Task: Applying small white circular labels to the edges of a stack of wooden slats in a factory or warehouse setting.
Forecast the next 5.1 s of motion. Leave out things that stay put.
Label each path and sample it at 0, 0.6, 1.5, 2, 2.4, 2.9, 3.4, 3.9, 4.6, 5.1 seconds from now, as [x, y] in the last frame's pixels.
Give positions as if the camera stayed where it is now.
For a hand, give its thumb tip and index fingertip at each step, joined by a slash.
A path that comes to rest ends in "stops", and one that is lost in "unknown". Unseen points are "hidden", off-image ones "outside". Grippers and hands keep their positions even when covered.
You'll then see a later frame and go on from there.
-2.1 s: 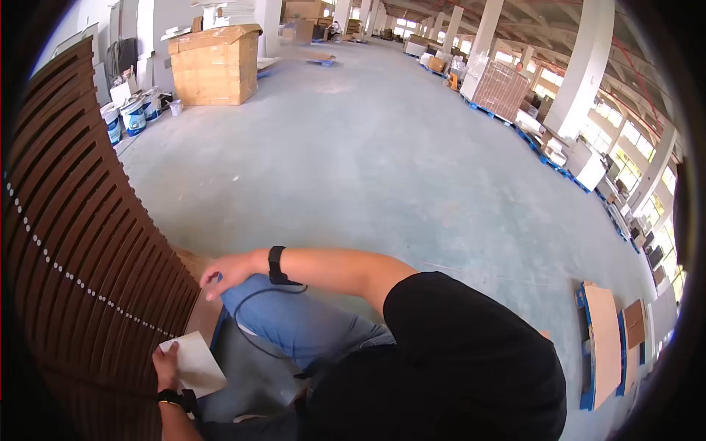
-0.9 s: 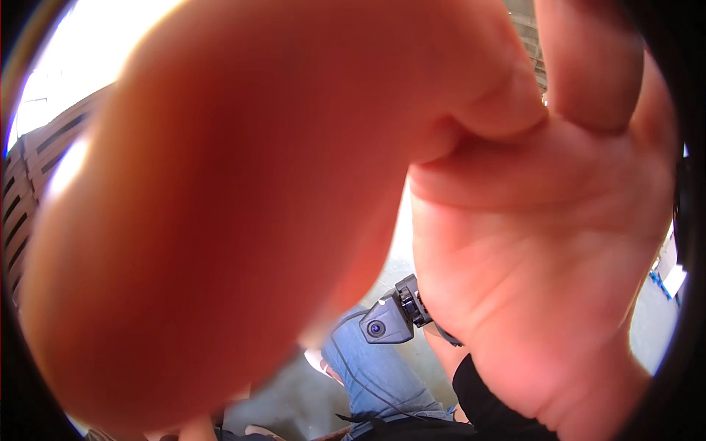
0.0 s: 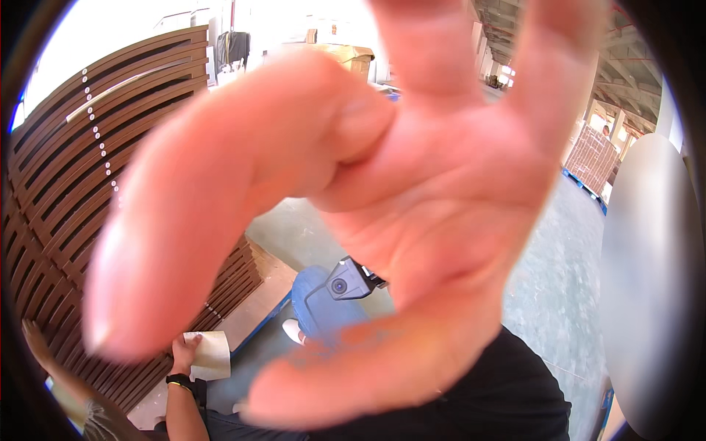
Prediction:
white label sheet: [210, 355] [194, 353] [160, 319] [156, 325] [154, 328] [156, 328] [146, 337] [100, 353] [97, 385] [100, 387]
left hand: [201, 336]/[199, 333] [190, 340]/[190, 340] [171, 318]/[174, 318] [170, 316]/[175, 317] [170, 318]/[173, 318] [159, 319]/[168, 321] [158, 324]/[163, 322] [111, 348]/[115, 348] [109, 403]/[109, 403] [111, 403]/[112, 403]
right hand: [317, 345]/[280, 19] [156, 260]/[148, 256] [194, 294]/[194, 292] [188, 302]/[185, 298] [189, 308]/[185, 306] [186, 300]/[177, 292] [184, 311]/[175, 304] [180, 300]/[173, 291] [187, 312]/[178, 303] [189, 314]/[179, 304]

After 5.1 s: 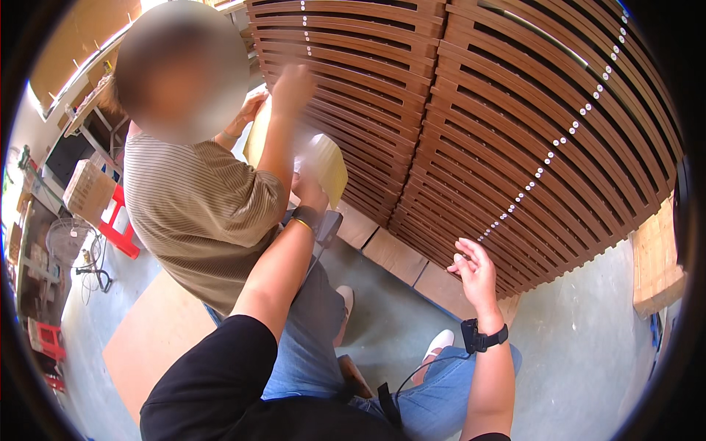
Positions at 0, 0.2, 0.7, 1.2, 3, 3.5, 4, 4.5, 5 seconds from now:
white label sheet: [325, 168] [324, 166] [324, 168] [327, 172] [269, 120] stops
left hand: [304, 162]/[303, 162] [305, 163]/[305, 164] [308, 162]/[305, 165] [312, 158]/[309, 158] [405, 279]/[400, 273] [404, 279]/[401, 273] [403, 278]/[402, 272] [402, 279]/[399, 271] [406, 271]/[406, 268]
right hand: [458, 256]/[463, 239] [455, 257]/[459, 240] [448, 262]/[450, 248] [445, 269]/[446, 256] [417, 288]/[416, 278] [416, 289]/[417, 279] [417, 290]/[418, 280] [414, 288]/[414, 278] [386, 268]/[380, 264]

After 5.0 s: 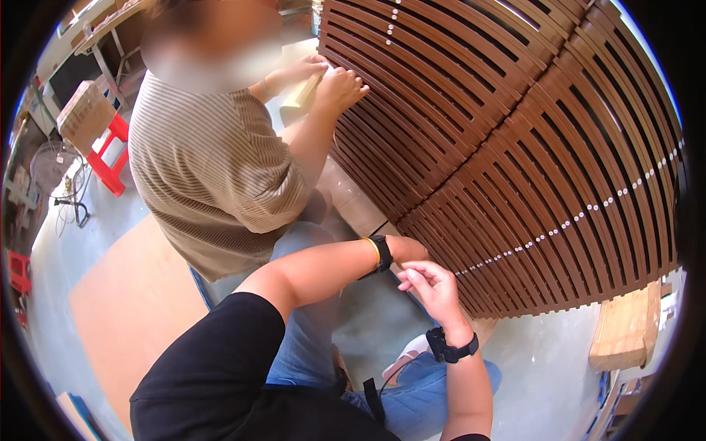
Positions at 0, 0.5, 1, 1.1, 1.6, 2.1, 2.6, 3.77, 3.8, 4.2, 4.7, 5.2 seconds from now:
yellow label backing sheet: [300, 99] [300, 99] [297, 91] [301, 90] [343, 79] hidden hidden hidden hidden hidden hidden hidden
left hand: [416, 275]/[415, 271] [432, 267]/[445, 259] [436, 247]/[438, 243] [438, 253]/[439, 249] [439, 260]/[436, 255] [428, 263]/[427, 257] [428, 263]/[427, 258] [462, 249]/[448, 250] [465, 245]/[451, 249] [453, 238]/[455, 233] [438, 239]/[452, 240] [550, 252]/[574, 259]
right hand: [411, 272]/[404, 267] [313, 114]/[318, 94] [283, 101]/[297, 74] [289, 97]/[303, 76] [371, 71]/[374, 59] unknown

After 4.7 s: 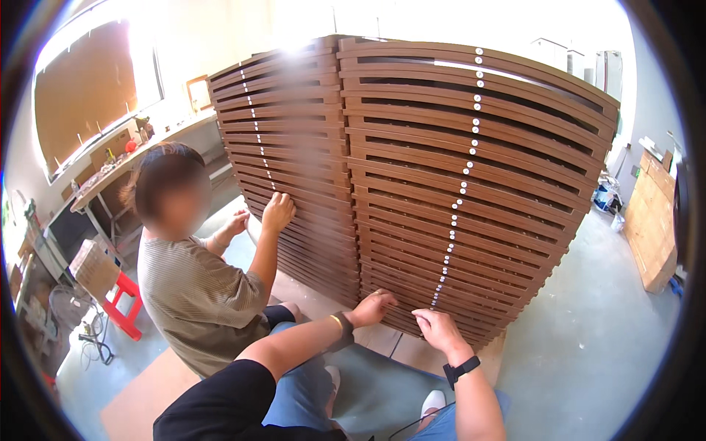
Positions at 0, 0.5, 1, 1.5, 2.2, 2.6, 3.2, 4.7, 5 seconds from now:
left hand: [384, 307]/[396, 302] [448, 265]/[471, 256] [397, 113]/[399, 82] [329, 71]/[314, 53] [328, 78]/[316, 63] [327, 78]/[318, 63] [327, 77]/[315, 64] [398, 225]/[394, 226] [422, 291]/[413, 302]
right hand: [420, 319]/[415, 312] [438, 318]/[436, 305] [432, 326]/[431, 315] [426, 331]/[426, 322] [424, 334]/[423, 325] [423, 335]/[422, 325] [420, 336]/[419, 326] [419, 335]/[417, 328] [415, 335]/[413, 325]

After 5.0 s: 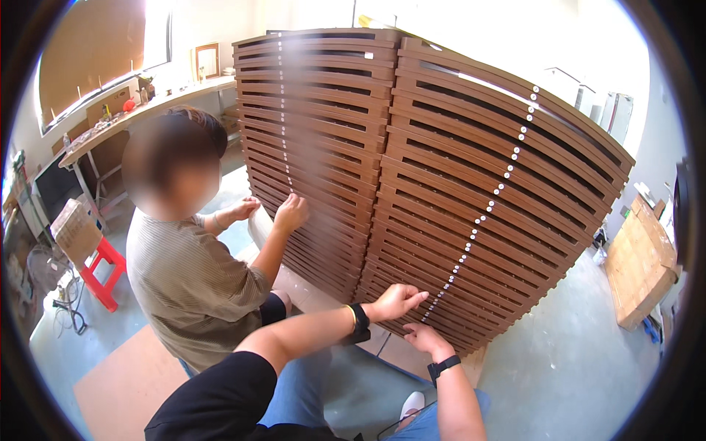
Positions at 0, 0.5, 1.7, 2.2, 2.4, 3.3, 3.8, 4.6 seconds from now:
left hand: [426, 296]/[415, 306] [417, 317]/[409, 323] [410, 348]/[396, 346] [406, 343]/[392, 343] [404, 332]/[394, 335] [407, 325]/[396, 339] [405, 328]/[402, 333] [402, 325]/[398, 332]
right hand: [408, 337]/[406, 327] [401, 321]/[427, 297] [383, 342]/[404, 332] [377, 338]/[397, 324] [375, 341]/[393, 323] [381, 342]/[390, 324] [383, 339]/[394, 311] [380, 335]/[395, 309]

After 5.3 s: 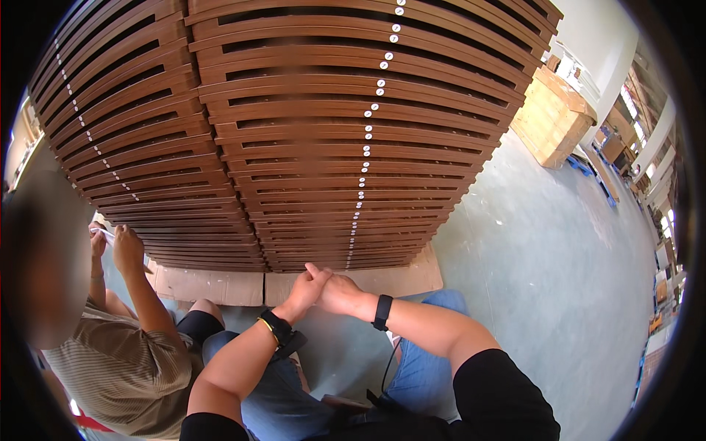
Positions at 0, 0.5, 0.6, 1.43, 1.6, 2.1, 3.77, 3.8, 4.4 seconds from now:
left hand: [328, 269]/[330, 278] [327, 269]/[327, 280] [328, 267]/[331, 278] [306, 252]/[320, 263] [317, 252]/[328, 266] [326, 258]/[327, 269] [297, 236]/[302, 265] [296, 236]/[302, 265] [319, 255]/[316, 268]
right hand: [316, 295]/[310, 262] [315, 295]/[308, 262] [316, 294]/[310, 261] [316, 280]/[315, 267] [320, 273]/[322, 266] [326, 273]/[328, 270] [320, 256]/[322, 261] [319, 258]/[321, 262] [315, 281]/[322, 282]

